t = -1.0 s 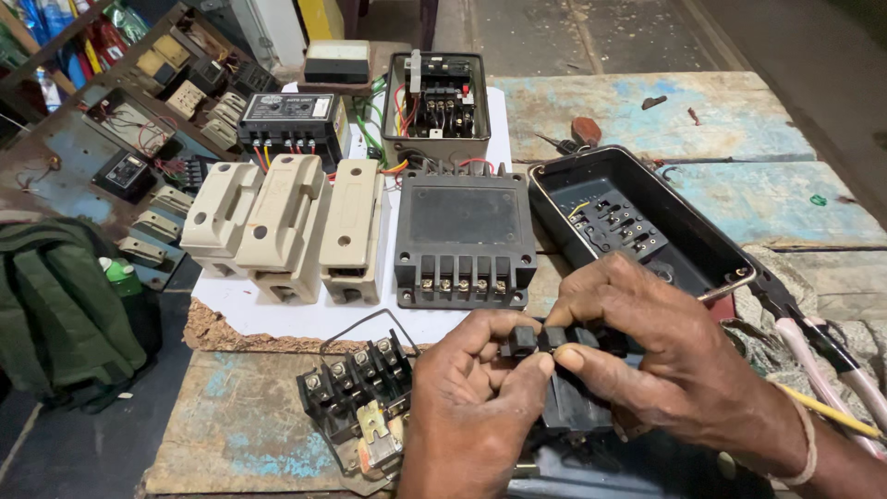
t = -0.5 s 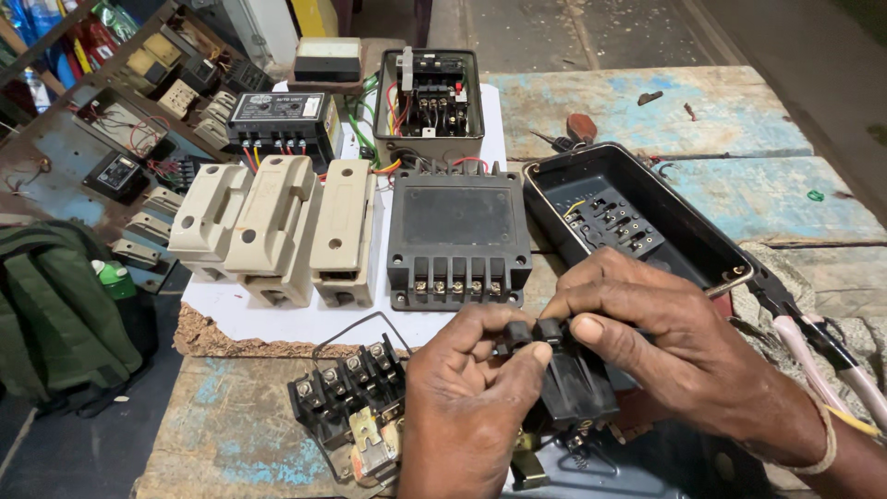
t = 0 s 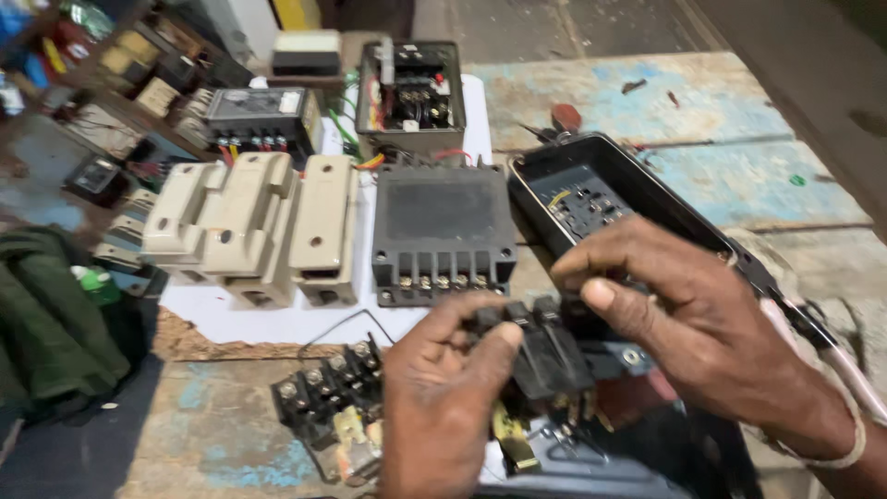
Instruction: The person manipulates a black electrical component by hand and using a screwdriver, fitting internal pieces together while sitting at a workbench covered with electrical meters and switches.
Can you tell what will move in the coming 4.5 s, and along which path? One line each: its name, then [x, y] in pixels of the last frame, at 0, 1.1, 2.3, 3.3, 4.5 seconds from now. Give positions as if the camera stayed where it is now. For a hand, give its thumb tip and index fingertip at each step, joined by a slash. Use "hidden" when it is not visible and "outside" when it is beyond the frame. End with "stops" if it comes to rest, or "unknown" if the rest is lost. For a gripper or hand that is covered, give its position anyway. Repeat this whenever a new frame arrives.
black plastic contact carrier: [542, 356] [497, 326] [599, 414] [628, 439] [592, 429]
small metal spring: hidden hidden [637, 348] hidden [631, 389]
left hand: [509, 333]/[508, 304] [462, 322]/[461, 304] [578, 406]/[589, 378] [614, 421]/[619, 399] [570, 416]/[579, 383]
right hand: [587, 295]/[566, 276] [586, 471]/[565, 441] [658, 359]/[642, 336] [640, 391]/[616, 364] [647, 392]/[632, 378]

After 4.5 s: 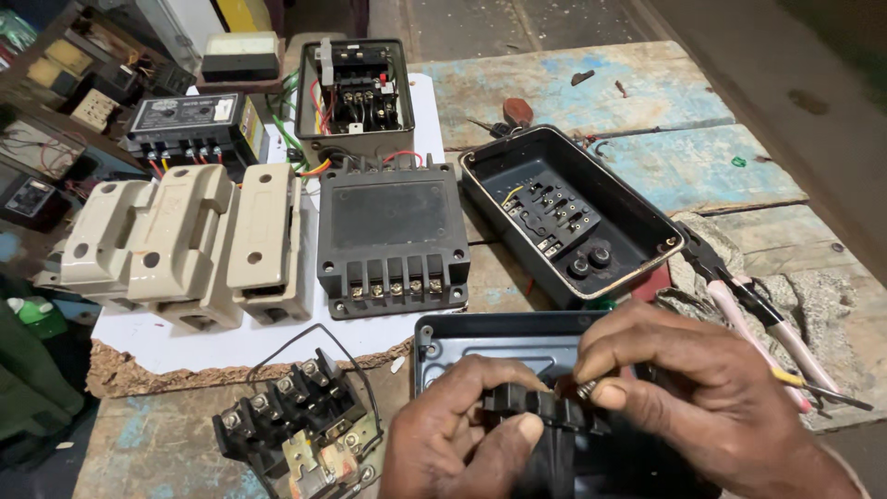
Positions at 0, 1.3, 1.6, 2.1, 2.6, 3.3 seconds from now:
black plastic contact carrier: [550, 435] [497, 419] [495, 419] [501, 417] [501, 421] [498, 428]
small metal spring: [586, 391] [514, 377] [514, 374] [512, 365] [510, 370] hidden
left hand: [528, 425]/[536, 389] [476, 411]/[477, 363] [465, 421]/[472, 359] [501, 374]/[497, 363] [497, 368]/[498, 373] [489, 367]/[495, 385]
right hand: [600, 393]/[587, 379] [531, 392]/[526, 369] [530, 390]/[525, 371] [533, 374]/[525, 351] [526, 384]/[514, 348] [520, 385]/[514, 350]

